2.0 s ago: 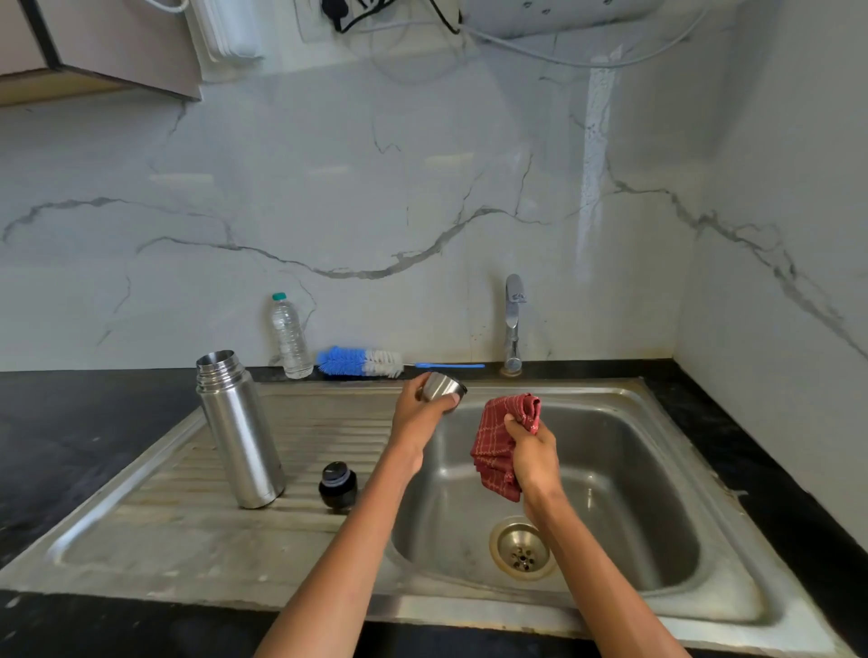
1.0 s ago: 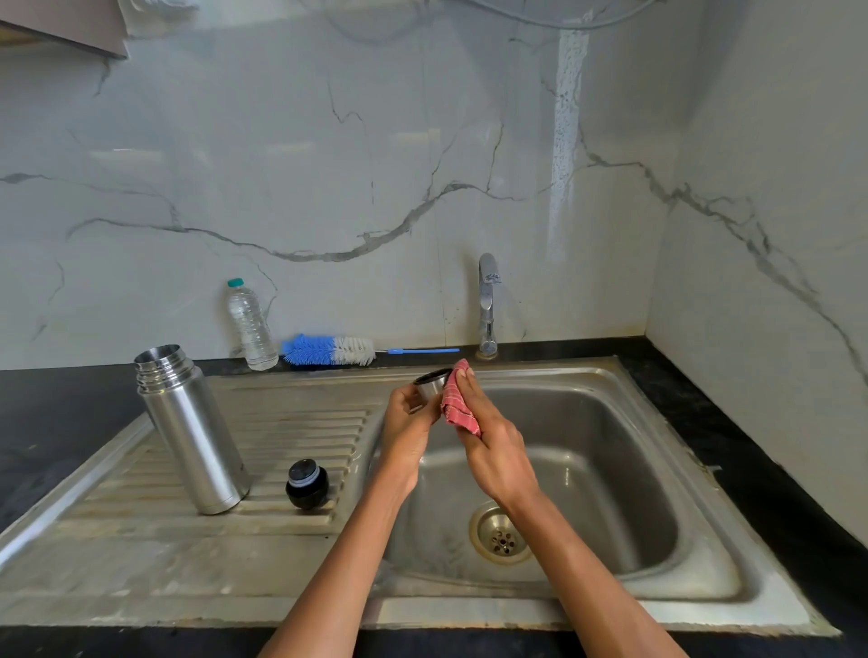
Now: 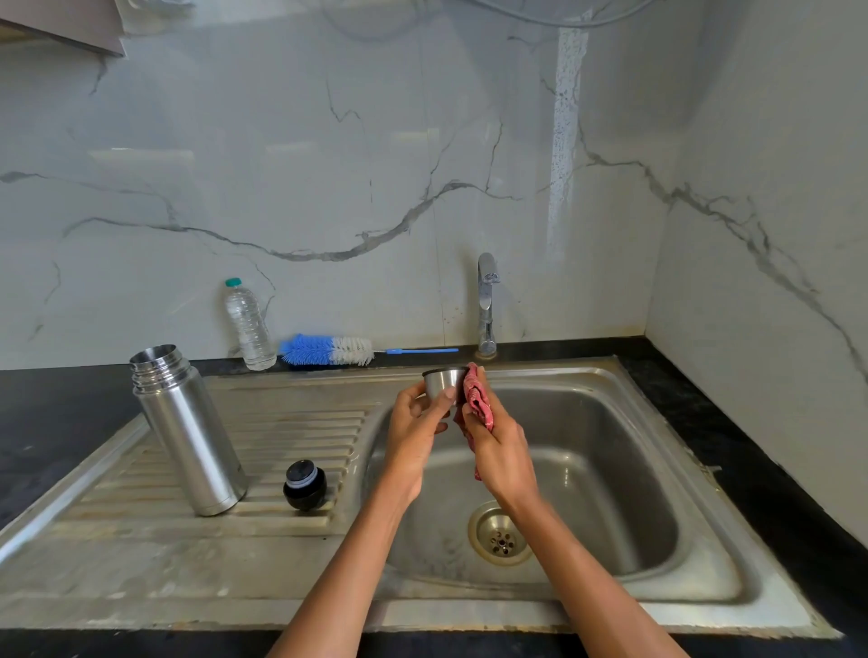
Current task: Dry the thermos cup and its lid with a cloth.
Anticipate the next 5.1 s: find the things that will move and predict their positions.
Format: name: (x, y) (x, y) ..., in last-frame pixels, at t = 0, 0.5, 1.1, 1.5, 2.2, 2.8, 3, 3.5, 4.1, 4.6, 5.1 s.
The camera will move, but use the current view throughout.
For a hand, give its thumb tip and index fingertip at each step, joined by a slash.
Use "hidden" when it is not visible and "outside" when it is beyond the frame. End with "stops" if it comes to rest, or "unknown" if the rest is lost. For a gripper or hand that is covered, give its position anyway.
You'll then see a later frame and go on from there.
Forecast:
small steel thermos cup lid: (445, 384) (453, 383) (453, 378) (446, 382) (444, 382) (446, 388) (447, 382) (449, 390) (447, 393) (385, 373) (323, 417)
red checked cloth: (476, 402) (479, 406) (482, 394) (479, 393) (479, 394) (472, 422) (469, 429) (481, 422) (479, 429) (462, 428) (421, 451)
left hand: (451, 390)/(443, 386) (432, 384)/(436, 384) (443, 385)/(440, 377) (463, 393)/(454, 383) (459, 395)/(445, 385) (454, 394)/(449, 385) (453, 398)/(442, 377) (463, 408)/(439, 384) (460, 413)/(438, 386) (401, 375)/(381, 362) (328, 436)/(333, 426)
right hand: (467, 410)/(471, 367) (470, 406)/(473, 374) (471, 402)/(483, 361) (470, 400)/(476, 362) (468, 402)/(473, 362) (475, 398)/(462, 389) (475, 401)/(453, 398) (486, 401)/(464, 400) (483, 403)/(460, 406) (472, 403)/(457, 403) (429, 423)/(412, 430)

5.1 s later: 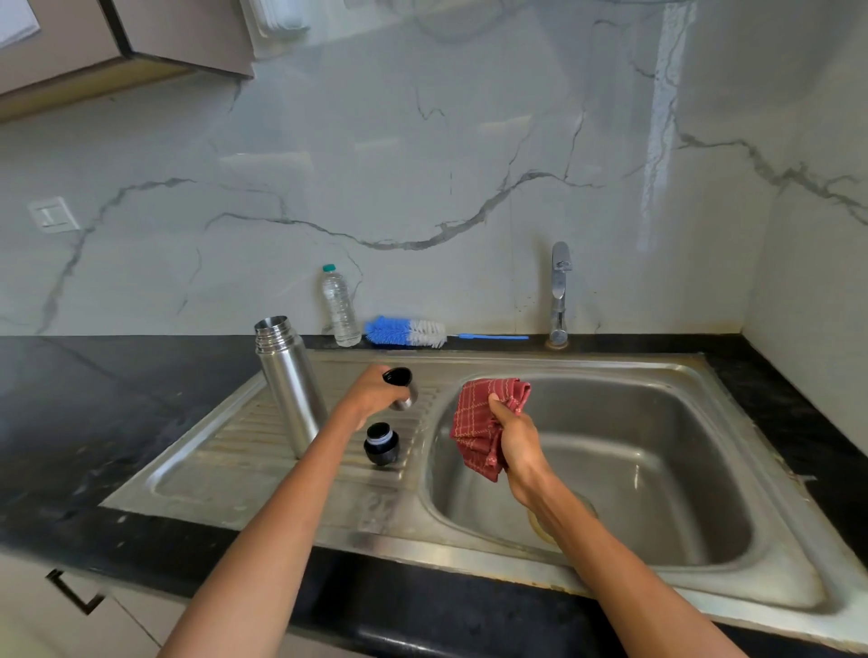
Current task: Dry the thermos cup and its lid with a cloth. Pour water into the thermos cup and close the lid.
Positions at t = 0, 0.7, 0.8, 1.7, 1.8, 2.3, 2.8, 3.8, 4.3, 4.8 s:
small steel thermos cup lid: (399, 387) (399, 402) stops
red checked cloth: (484, 425) (480, 430) (480, 429) (477, 430) (464, 421) (417, 339) (498, 371) outside stops
left hand: (403, 404)/(407, 396) (411, 416)/(393, 398) (410, 393)/(385, 371) (339, 387)/(350, 385) (326, 391)/(338, 389) (350, 378)/(355, 373) (412, 396)/(417, 387) (557, 441)/(564, 428) (388, 378)/(398, 373) (218, 368)/(229, 378)
right hand: (493, 400)/(477, 404) (485, 405)/(468, 415) (487, 404)/(469, 414) (491, 399)/(482, 403) (481, 391)/(475, 395) (437, 317)/(438, 316) (499, 355)/(495, 365) (776, 455)/(787, 454) (519, 408)/(520, 407) (352, 355)/(356, 356)

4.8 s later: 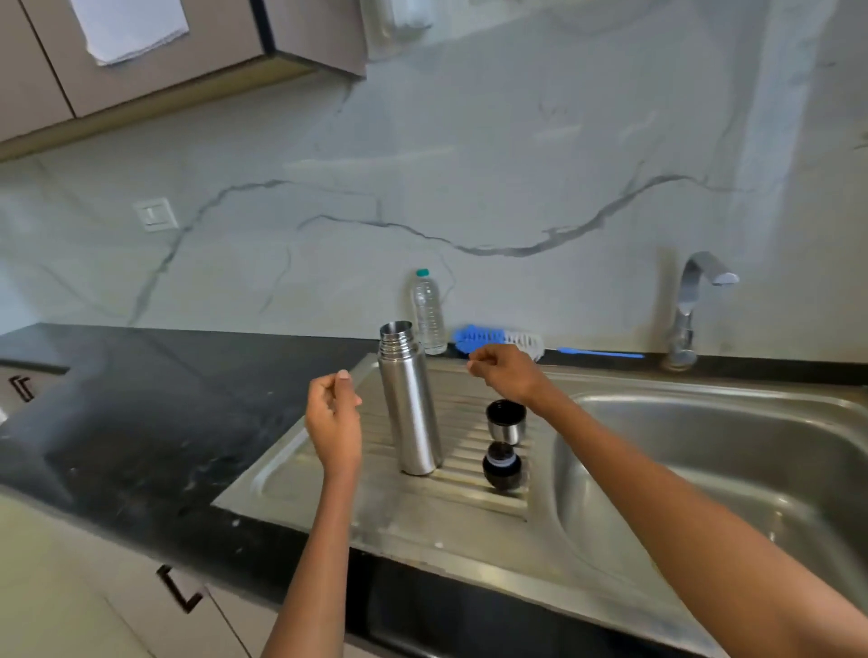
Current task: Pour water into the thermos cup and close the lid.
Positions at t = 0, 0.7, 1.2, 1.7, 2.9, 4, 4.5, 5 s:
clear plastic water bottle: (429, 313) (426, 311) (427, 311) (489, 292) (703, 460) (704, 457) (668, 481) (650, 493)
teal bottle cap: (422, 273) (421, 272) (427, 269) (483, 216) (683, 365) (678, 382) (546, 438) (511, 515)
left hand: (342, 374)/(350, 384) (378, 372)/(372, 361) (377, 370)/(372, 360) (346, 374)/(345, 374) (678, 362)/(679, 360) (673, 358)/(674, 351) (538, 443)/(541, 422) (512, 499)/(510, 500)
right hand: (468, 366)/(469, 367) (413, 320)/(446, 304) (412, 305)/(436, 296) (467, 273)/(480, 271) (657, 431)/(654, 412) (656, 438)/(693, 404) (619, 462)/(647, 423) (604, 477)/(631, 432)

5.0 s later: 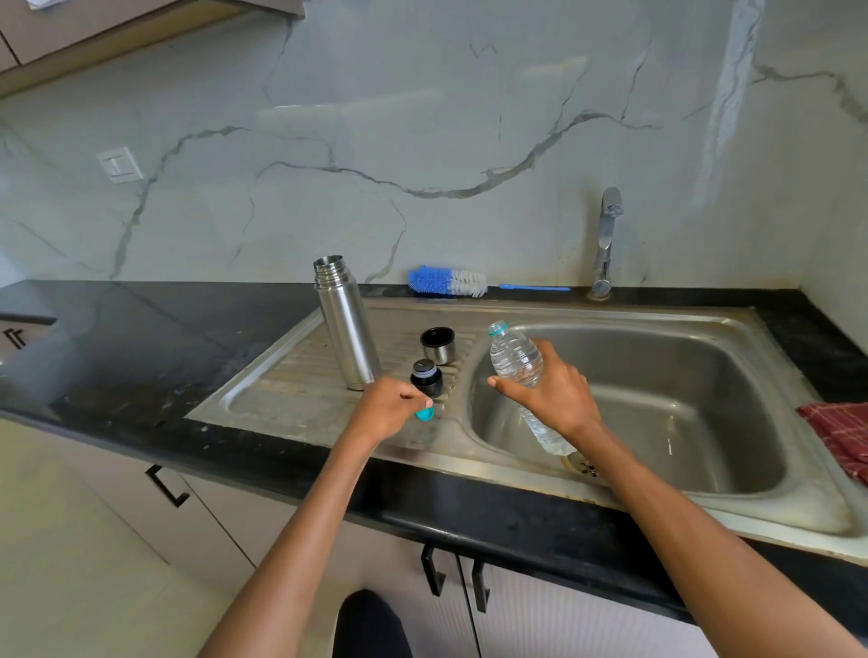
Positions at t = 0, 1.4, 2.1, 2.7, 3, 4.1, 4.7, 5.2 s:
clear plastic water bottle: (529, 388) (568, 367) (659, 339) (666, 350) (670, 348) (692, 306) (694, 292) (694, 287)
tall steel thermos flask: (347, 323) (412, 245) (562, 336) (546, 342) (549, 343) (559, 343) stops
left hand: (428, 402)/(428, 403) (438, 230)/(394, 210) (596, 343)/(562, 308) (579, 354)/(548, 311) (578, 354)/(549, 311) (587, 355)/(556, 312) stops
right hand: (492, 376)/(525, 344) (527, 349)/(564, 327) (623, 333)/(663, 309) (623, 348)/(653, 302) (626, 347)/(654, 301) (653, 322)/(645, 268) (662, 311)/(640, 258) (660, 309)/(638, 256)

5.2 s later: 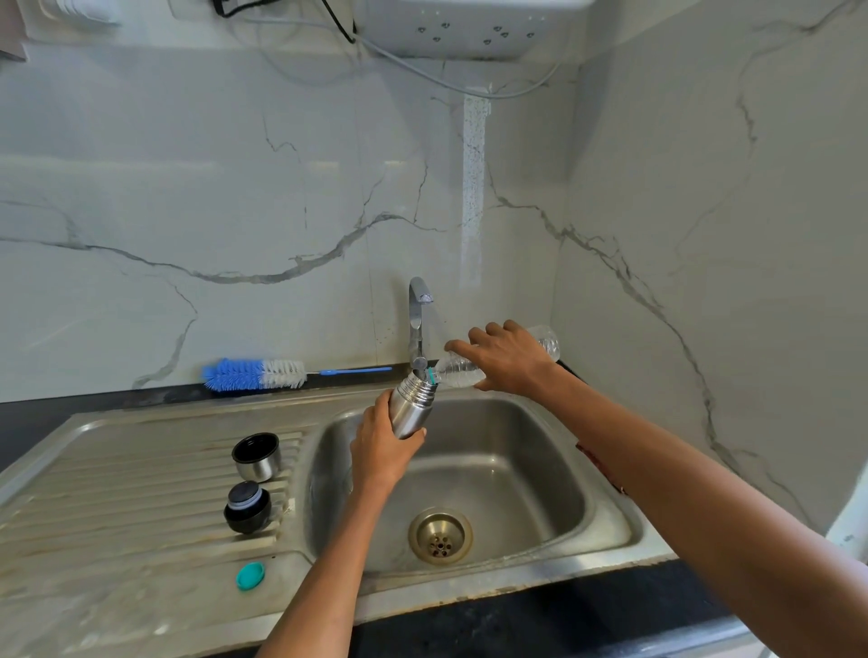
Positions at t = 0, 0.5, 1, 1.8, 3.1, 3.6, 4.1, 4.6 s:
clear plastic water bottle: (496, 360) (498, 358) (495, 353) (492, 350) (490, 343) (490, 342) (487, 334) (479, 333)
right hand: (475, 380)/(451, 336) (473, 393)/(451, 336) (471, 386)/(445, 336) (469, 384)/(440, 334) (469, 378)/(438, 329) (466, 376)/(439, 327) (466, 369)/(434, 321) (467, 372)/(424, 331)

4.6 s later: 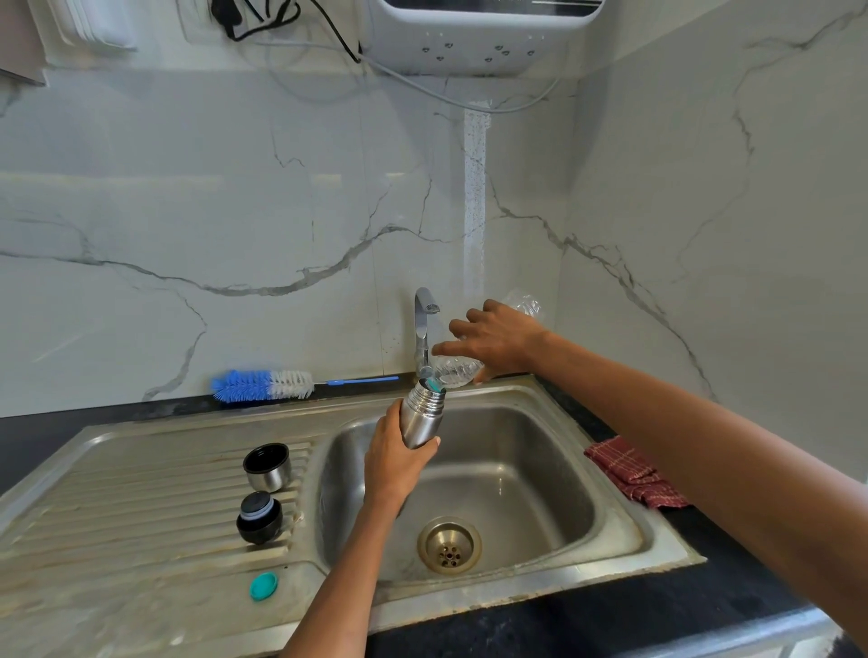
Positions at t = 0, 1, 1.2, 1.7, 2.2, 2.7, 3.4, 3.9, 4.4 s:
clear plastic water bottle: (486, 342) (465, 319) (468, 318) (490, 357) (463, 421) (442, 428) (368, 450) (358, 471) (354, 483)
tall steel thermos flask: (414, 440) (412, 440) (412, 441) (405, 441) (392, 439) (373, 422) (171, 410) (132, 475) (162, 463)
left hand: (441, 440)/(402, 400) (440, 435)/(406, 400) (441, 434)/(405, 400) (432, 427)/(396, 398) (420, 420)/(374, 396) (394, 399)/(355, 383) (199, 365)/(134, 360) (168, 436)/(104, 433) (193, 431)/(135, 426)
right hand: (474, 381)/(431, 340) (469, 353)/(413, 328) (467, 353)/(411, 326) (454, 387)/(458, 330) (437, 396)/(460, 381) (425, 400)/(441, 391) (351, 437)/(369, 404) (345, 468)/(361, 424) (339, 473)/(352, 436)

